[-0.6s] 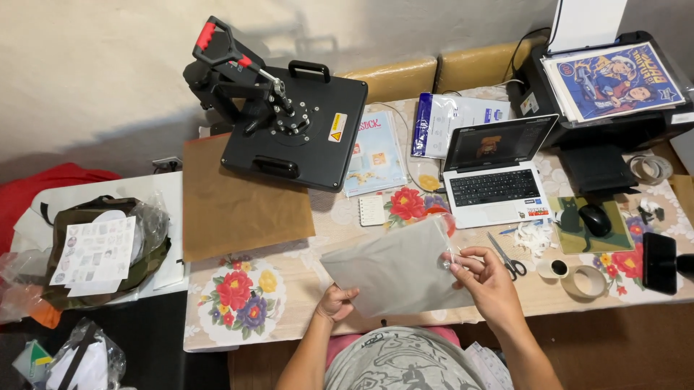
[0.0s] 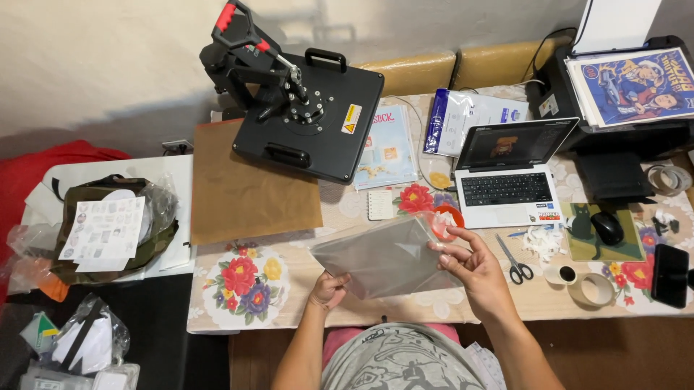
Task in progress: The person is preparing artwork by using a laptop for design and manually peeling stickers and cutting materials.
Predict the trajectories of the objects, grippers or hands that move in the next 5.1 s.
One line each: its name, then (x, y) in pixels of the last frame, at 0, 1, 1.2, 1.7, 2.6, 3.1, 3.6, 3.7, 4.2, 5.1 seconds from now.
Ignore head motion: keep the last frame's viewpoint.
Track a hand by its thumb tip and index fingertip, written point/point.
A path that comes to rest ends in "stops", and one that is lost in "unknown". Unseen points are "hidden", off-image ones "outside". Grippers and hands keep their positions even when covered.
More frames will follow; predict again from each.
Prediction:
clear plastic sleeve with white sheets: (387, 258) (396, 261) (404, 266) (407, 265) (416, 261) (417, 272) (419, 290) stops
left hand: (351, 274)/(353, 266) (353, 277)/(350, 259) (361, 283)/(357, 260) (392, 247)/(391, 250) (399, 257)/(398, 256) (397, 274)/(398, 276) (401, 311)/(404, 298) (402, 315)/(406, 301) (403, 325)/(405, 316) (402, 302)/(393, 307)
right hand: (441, 260)/(446, 232) (427, 264)/(435, 236) (408, 272)/(411, 248) (412, 273)/(422, 258) (412, 272)/(416, 263) (419, 284)/(417, 275) (422, 304)/(417, 289) (421, 308)/(418, 292) (419, 319)/(415, 300) (425, 315)/(414, 302)

